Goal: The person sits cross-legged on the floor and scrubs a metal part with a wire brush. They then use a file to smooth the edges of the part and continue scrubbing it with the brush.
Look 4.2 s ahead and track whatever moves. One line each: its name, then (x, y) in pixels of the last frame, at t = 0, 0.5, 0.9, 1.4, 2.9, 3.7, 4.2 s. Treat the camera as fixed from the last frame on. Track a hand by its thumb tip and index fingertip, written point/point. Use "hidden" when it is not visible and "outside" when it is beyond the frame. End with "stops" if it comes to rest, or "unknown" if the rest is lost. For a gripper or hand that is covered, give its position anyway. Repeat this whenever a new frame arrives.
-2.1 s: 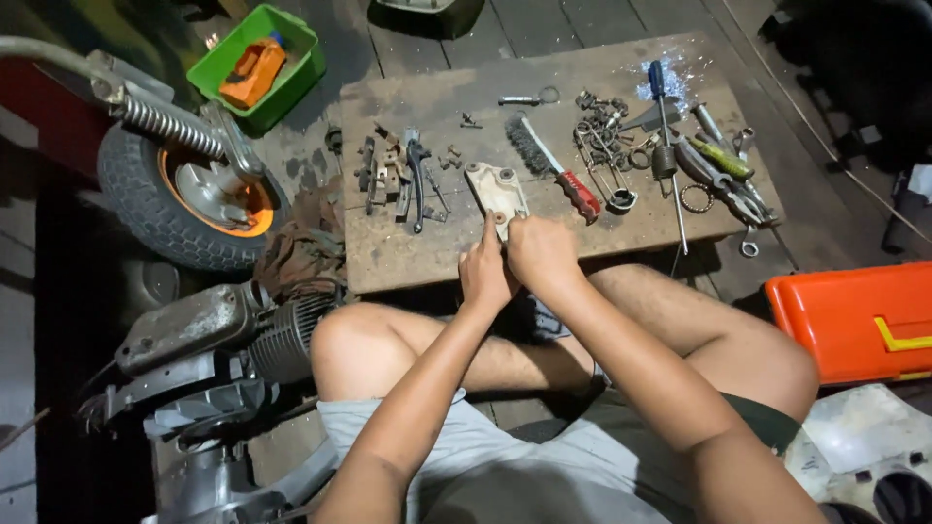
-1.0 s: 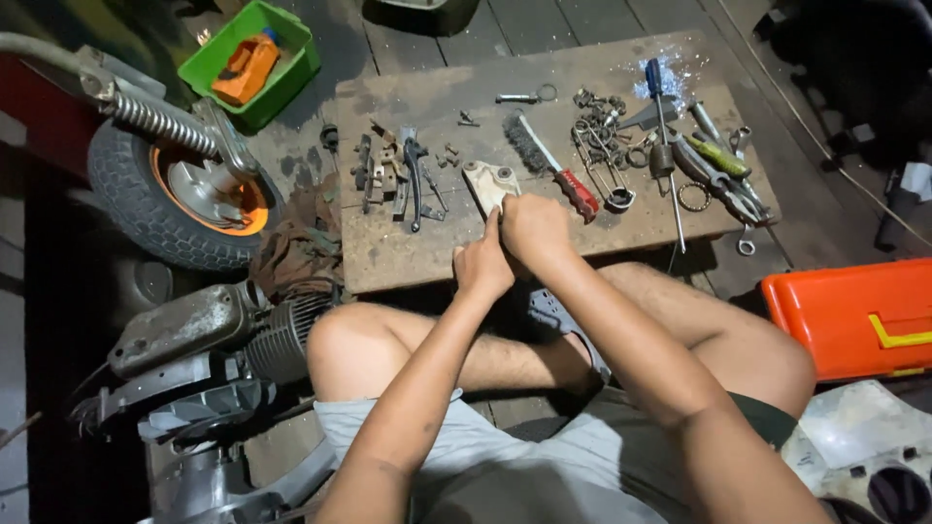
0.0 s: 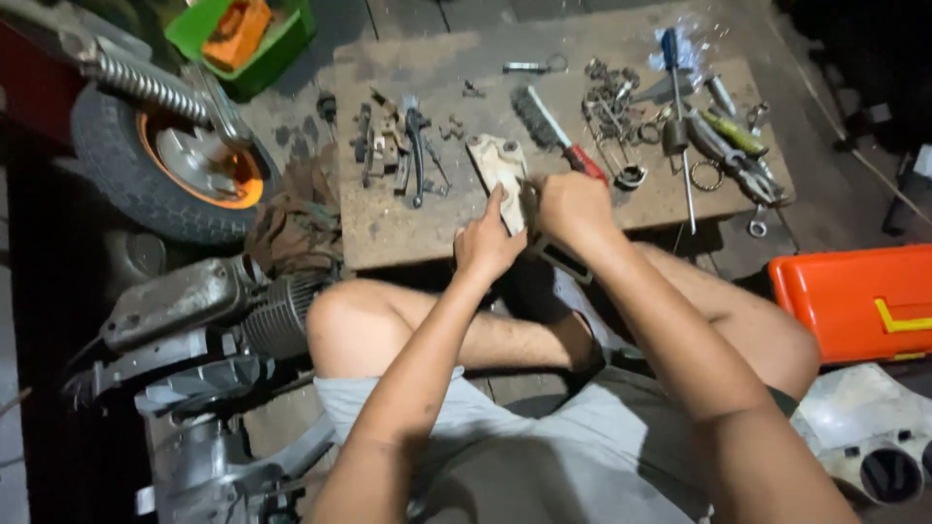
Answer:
cream metal bracket with slot: (507, 189) (506, 187) (508, 198) (510, 195) (503, 189) (504, 178) (515, 221)
thin black-handled file: hidden hidden hidden hidden (506, 195) (496, 193) (606, 172)
left hand: (520, 232)/(496, 187) (522, 232)/(496, 182) (526, 232)/(496, 186) (525, 239)/(495, 194) (506, 242)/(488, 205) (492, 249)/(491, 206) (525, 254)/(496, 280)
right hand: (546, 195)/(552, 195) (537, 201)/(537, 194) (549, 192)/(543, 196) (553, 203)/(543, 200) (531, 212)/(525, 210) (517, 226)/(515, 216) (607, 191)/(613, 166)

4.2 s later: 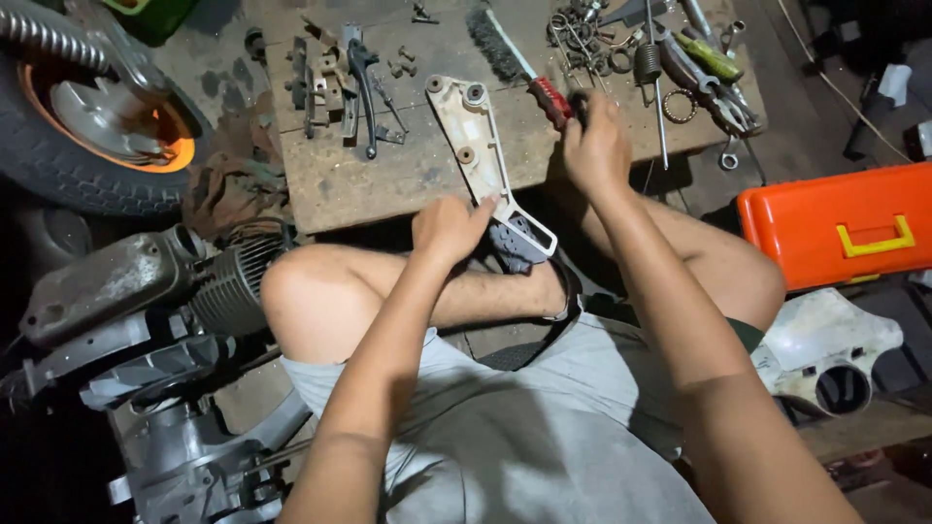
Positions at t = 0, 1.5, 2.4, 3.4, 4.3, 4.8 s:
cream metal bracket with slot: (481, 160) (476, 152) (473, 145) stops
red-handled wire brush: (527, 73) (495, 122) (500, 132) (528, 135) (517, 141) (515, 131)
thin black-handled file: (577, 99) (595, 63) stops
left hand: (493, 196)/(464, 226) (466, 162)/(480, 193) (469, 162)/(477, 187) (465, 149)/(474, 186) (465, 148)/(472, 180) (462, 146)/(466, 173)
right hand: (577, 121)/(583, 92) (505, 149)/(514, 134) (510, 157)/(516, 143) (533, 163)/(533, 143) (521, 171)/(528, 152) (525, 161)/(527, 141)

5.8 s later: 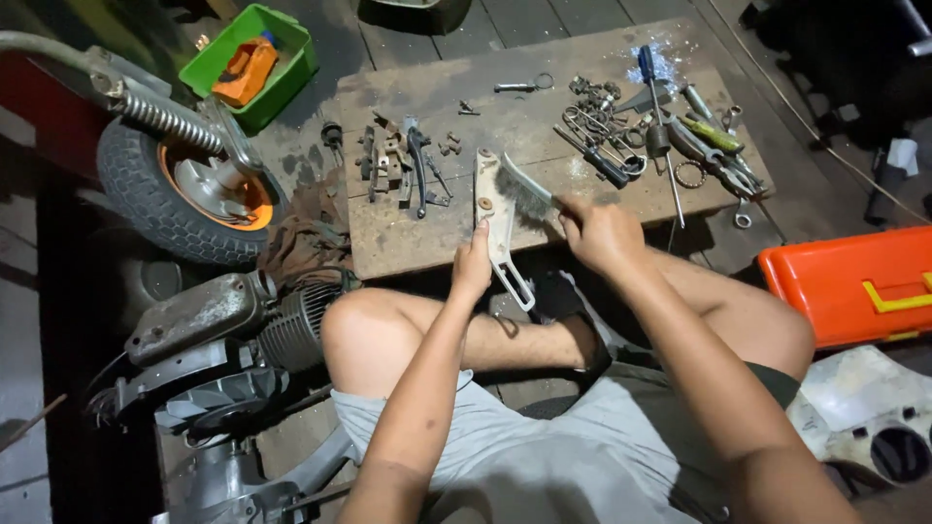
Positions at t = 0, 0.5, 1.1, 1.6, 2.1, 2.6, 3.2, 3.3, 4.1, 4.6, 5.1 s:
red-handled wire brush: (545, 198) (537, 200) (547, 212) (537, 210) (536, 207) (527, 215) (525, 218) (527, 209) (525, 226) (526, 213) (522, 210)
right hand: (565, 227)/(562, 208) (552, 225)/(552, 207) (559, 226)/(559, 219) (549, 218)/(556, 232) (547, 226)/(554, 234) (542, 226)/(546, 238) (537, 225)/(547, 234) (533, 225)/(545, 227) (540, 233)/(544, 235) (545, 227)/(544, 224) (537, 224)/(546, 234)

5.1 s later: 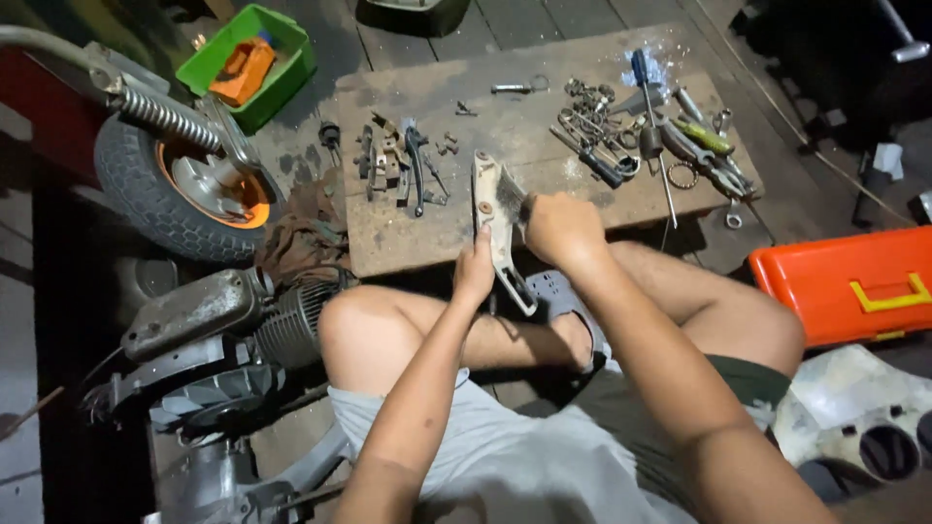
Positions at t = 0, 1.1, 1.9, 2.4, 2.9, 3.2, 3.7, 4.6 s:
cream metal bracket with slot: (495, 226) (493, 219) (496, 216) (503, 214) (504, 217) (502, 205) (499, 205) (492, 208)
red-handled wire brush: (518, 201) (601, 145) (545, 199) (549, 204) (557, 209) (558, 250) (545, 232) (528, 221)
right hand: (534, 215)/(543, 225) (606, 179)/(607, 175) (553, 216)/(559, 205) (561, 227)/(565, 210) (563, 237)/(572, 223) (575, 269)/(570, 250) (557, 261)/(559, 245) (540, 252)/(541, 233)

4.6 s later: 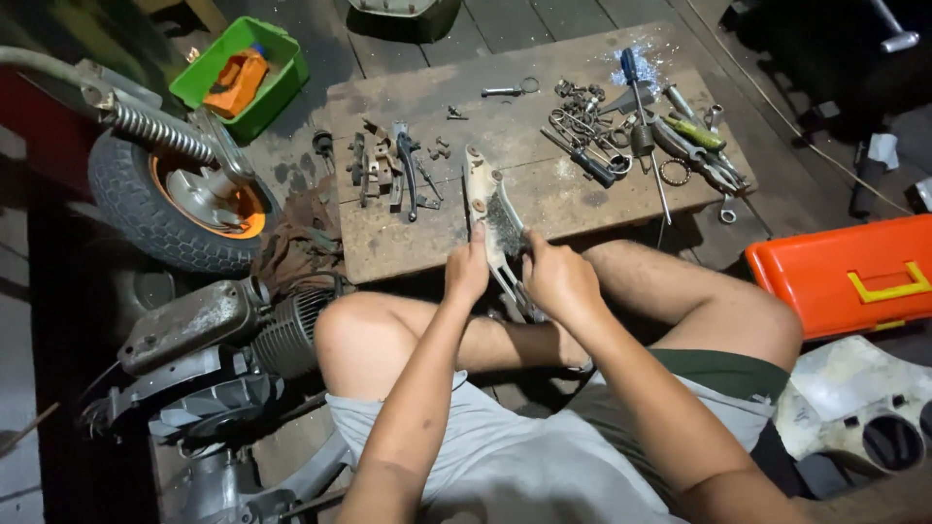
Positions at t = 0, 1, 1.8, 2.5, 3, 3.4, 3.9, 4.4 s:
red-handled wire brush: (518, 230) (509, 244) (512, 241) (513, 222) (511, 241) (514, 260) (510, 247) (502, 231)
left hand: (478, 227)/(488, 263) (463, 226)/(479, 243) (471, 234)/(483, 247) (485, 240)/(495, 267) (476, 238)/(488, 263) stops
right hand: (531, 261)/(532, 242) (526, 271)/(523, 250) (524, 276)/(525, 255) (517, 258)/(525, 243) (516, 275)/(523, 258) (530, 286)/(531, 267) (525, 275)/(528, 258) (513, 270)/(520, 250)

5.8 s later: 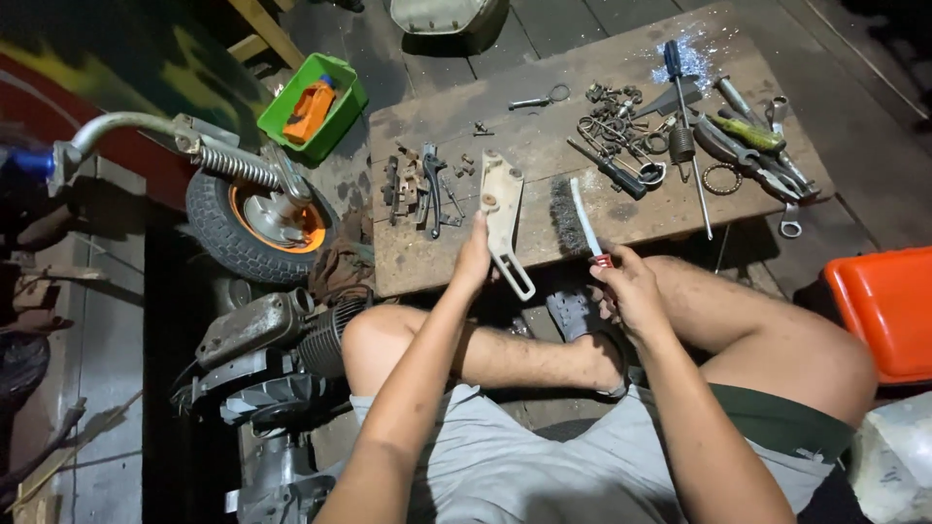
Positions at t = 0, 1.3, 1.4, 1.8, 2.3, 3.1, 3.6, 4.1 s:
cream metal bracket with slot: (501, 218) (512, 247) (513, 242) (503, 226) (512, 230) (491, 245) (497, 253) (492, 258)
red-handled wire brush: (588, 237) (580, 282) (579, 286) (590, 294) (603, 283) (531, 229) (515, 235) (512, 231)
left hand: (480, 214)/(498, 243) (509, 230)/(494, 251) (509, 225)/(499, 247) (493, 206)/(491, 232) (499, 209)/(492, 234) (479, 210)/(482, 247) (469, 212)/(486, 247) (470, 249)/(486, 277)
right hand: (591, 269)/(599, 248) (577, 290)/(578, 283) (578, 293)/(578, 286) (589, 309)/(587, 299) (598, 305)/(606, 286) (546, 250)/(548, 245) (525, 257)/(529, 235) (521, 263)/(524, 243)

